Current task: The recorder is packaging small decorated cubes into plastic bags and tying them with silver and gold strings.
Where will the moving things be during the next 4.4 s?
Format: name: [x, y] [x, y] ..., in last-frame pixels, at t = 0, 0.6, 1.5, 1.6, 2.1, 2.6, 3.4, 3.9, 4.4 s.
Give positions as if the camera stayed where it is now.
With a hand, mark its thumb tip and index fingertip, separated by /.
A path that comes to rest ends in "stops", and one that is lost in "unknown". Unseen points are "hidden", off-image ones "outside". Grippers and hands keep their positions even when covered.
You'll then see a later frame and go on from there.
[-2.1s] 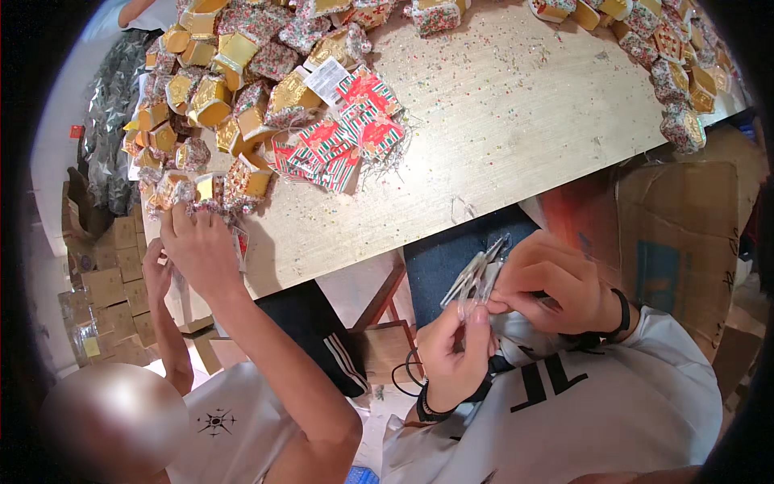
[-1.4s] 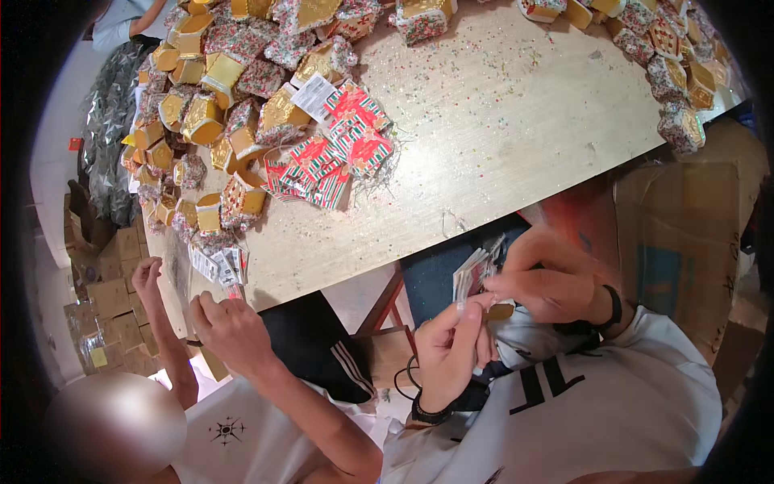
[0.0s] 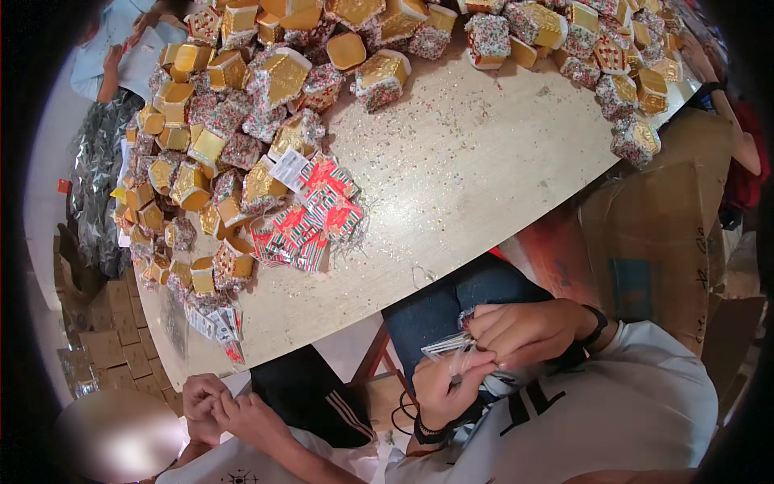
bunch of red striped hang tags: [447, 347] [445, 332] [437, 325] [427, 327] [426, 310] [408, 312] [445, 307] [449, 298] hidden
gold gingerbread house ornament: [635, 142] [626, 122] [468, 154] [478, 151] [478, 151] [478, 151] [478, 151] [462, 151] [458, 249]
gold gingerbread house ornament: [617, 96] [621, 90] [449, 116] [383, 147] stops
gold gingerbread house ornament with red dots: [651, 91] [651, 91] [651, 91] [651, 91] [630, 81] [637, 161] stops
red striped hang tag: hidden hidden hidden hidden hidden hidden hidden [479, 247] [460, 291]
left hand: [487, 354]/[484, 349] [461, 359]/[453, 354] [444, 351]/[445, 353] [440, 352]/[440, 354] [436, 334]/[437, 334] [409, 321]/[420, 324] [448, 326]/[457, 328] [427, 355]/[424, 343] unknown
right hand: [510, 369]/[517, 361] [618, 109]/[645, 87] [447, 159]/[449, 102] [471, 137]/[480, 78] [563, 82]/[596, 65] [546, 115]/[590, 82] [474, 335]/[470, 324] [492, 190]/[496, 180] [491, 270]/[496, 266]

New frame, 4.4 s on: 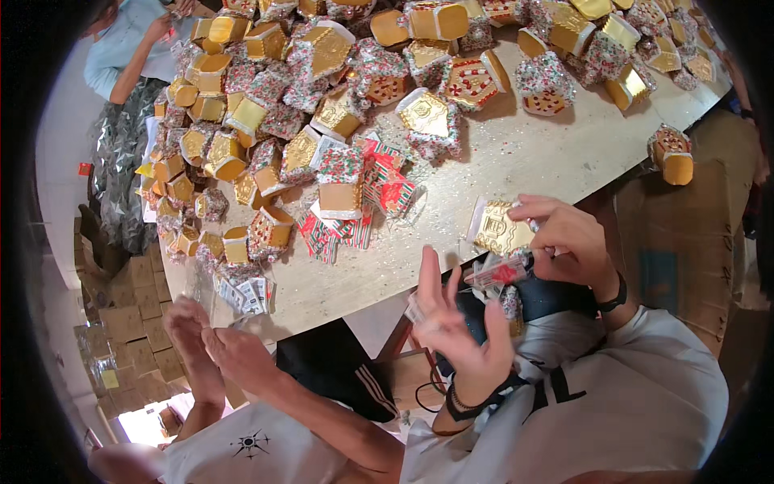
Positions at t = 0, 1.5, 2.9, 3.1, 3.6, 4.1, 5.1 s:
gold gingerbread house ornament: [502, 227] [455, 342] [442, 337] [440, 339] [424, 340] [384, 354] [510, 321]
red striped hang tag: [502, 270] [482, 295] [498, 279] [496, 281] [466, 302] [439, 319] [499, 285]
right hand: [532, 250]/[538, 246] [509, 342]/[509, 339] [507, 334]/[510, 328] [503, 338]/[505, 326] [507, 344]/[503, 332] [503, 323]/[507, 294] [544, 274]/[536, 270]

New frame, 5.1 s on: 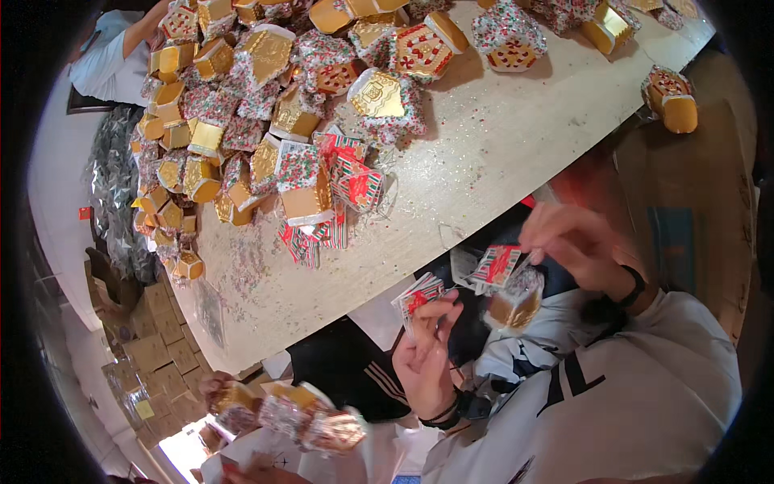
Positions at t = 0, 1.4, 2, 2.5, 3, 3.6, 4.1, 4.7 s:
bunch of red striped hang tags: [418, 298] [441, 306] [435, 312] [436, 307] [430, 292] [412, 283] [430, 274] [444, 290]
gold gingerbread house ornament: [515, 300] hidden [506, 275] stops
red striped hang tag: [495, 266] [495, 307] hidden hidden hidden hidden hidden hidden
pile of metal pins: hidden [356, 137] [356, 137] [356, 137] [376, 143] [400, 152] [454, 177] [467, 175]
stack of red striped hang tags: [352, 172] [352, 172] [352, 172] [352, 172] [348, 170] [373, 177] [377, 187] [377, 187]
left hand: [435, 341]/[445, 342] [471, 336]/[436, 355] [441, 364]/[414, 365] [445, 358]/[416, 358] [424, 352]/[398, 348] [425, 333]/[396, 336] [455, 335]/[421, 337] [464, 324]/[433, 340]
right hand: [542, 250]/[531, 247] [461, 293]/[442, 282] [465, 259]/[430, 229] [456, 259]/[423, 222] [415, 210]/[391, 186] [449, 222]/[416, 185] [490, 197]/[469, 180] [499, 177]/[493, 166]

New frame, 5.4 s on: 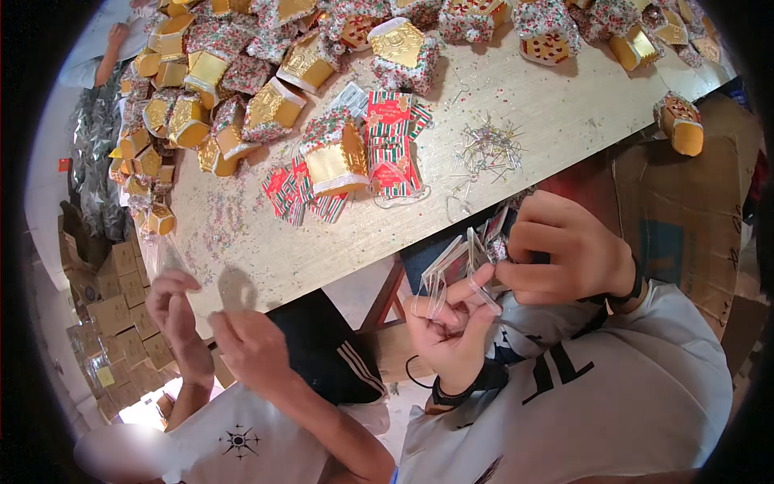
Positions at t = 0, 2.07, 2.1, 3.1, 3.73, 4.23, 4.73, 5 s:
bunch of red striped hang tags: [455, 260] [473, 282] [470, 282] [438, 256] hidden hidden [366, 338] [362, 338]
gold gingerbread house ornament with red dots: [335, 154] [335, 154] [335, 154] [335, 154] [330, 160] [425, 311] [443, 315] [441, 312]
red striped hang tag: hidden hidden hidden [511, 249] [407, 262] [457, 280] [462, 266] [460, 263]
left hand: [481, 304]/[431, 318] [488, 311]/[482, 323] [484, 309]/[478, 324] [388, 329]/[387, 307] [367, 150]/[306, 168] [473, 312]/[374, 314] [481, 305]/[389, 309] [472, 311]/[382, 303]
right hand: [524, 275]/[521, 268] [521, 319]/[514, 314] [516, 319]/[508, 311] [530, 265]/[543, 249] [438, 276]/[437, 270] [496, 289]/[503, 282] [492, 314]/[499, 311] [496, 312]/[501, 306]

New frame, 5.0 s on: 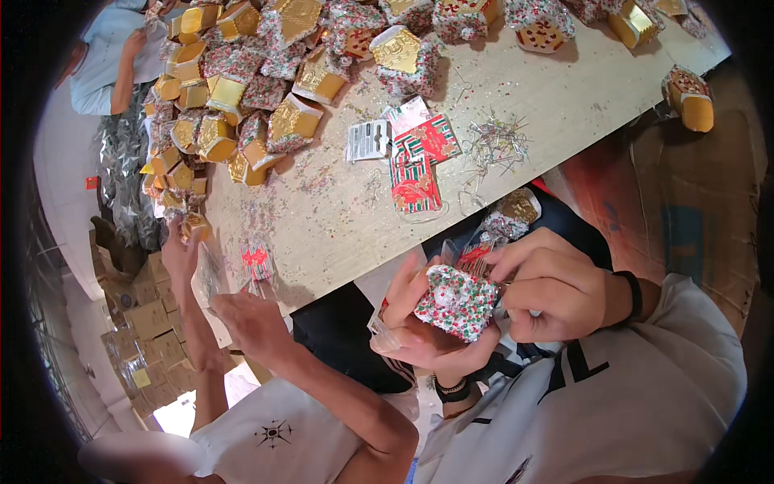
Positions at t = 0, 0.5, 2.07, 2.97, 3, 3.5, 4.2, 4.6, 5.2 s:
bunch of red striped hang tags: [382, 327] [387, 319] hidden [465, 308] [457, 317] [449, 313] [493, 237] [503, 234] [511, 227]
gold gingerbread house ornament with red dots: [457, 302] [460, 296] [524, 269] [583, 210] [574, 205] [551, 197] [551, 197] hidden hidden
red striped hang tag: [475, 255] [475, 263] hidden [531, 262] [527, 260] [493, 241] hidden hidden hidden
left hand: [488, 301]/[400, 294] [484, 295]/[398, 290] [534, 283]/[481, 274] [393, 385]/[419, 354] [383, 396]/[413, 367] [438, 333]/[446, 343] [483, 264]/[493, 231] [481, 263]/[500, 248] [528, 264]/[524, 242]
right hand: [506, 300]/[506, 294] [510, 301]/[512, 294] [564, 295]/[556, 283] [591, 209]/[573, 191] [596, 183]/[572, 176] [609, 151]/[603, 141] [529, 277]/[524, 254] [550, 234]/[552, 229] [544, 248]/[533, 252]

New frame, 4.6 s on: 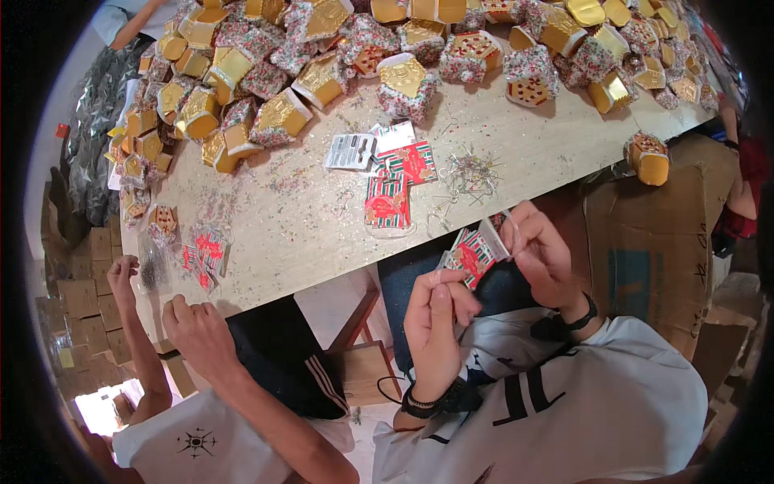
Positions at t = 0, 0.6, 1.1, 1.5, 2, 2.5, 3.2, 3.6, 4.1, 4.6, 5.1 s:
bunch of red striped hang tags: [466, 258] [473, 253] [499, 256] [474, 255] [474, 250] [469, 251] [467, 259] [464, 254] [458, 256] [483, 271] [476, 280]
left hand: [443, 283]/[460, 271] [485, 290]/[482, 269] [500, 295]/[504, 291] [477, 290]/[483, 279] [477, 279]/[487, 278] [465, 279]/[476, 276] [469, 289]/[480, 282] [465, 285]/[474, 277] [467, 295]/[457, 275] [505, 305]/[500, 300] [497, 306]/[490, 314]
right hand: [510, 262]/[513, 256] [503, 274]/[496, 274] [529, 225]/[524, 204] [517, 226]/[503, 204] [509, 165]/[509, 153] [514, 245]/[512, 242] [487, 249]/[497, 243] [479, 252]/[487, 244] [503, 241]/[511, 239] [522, 274]/[530, 270] [508, 293]/[508, 282]

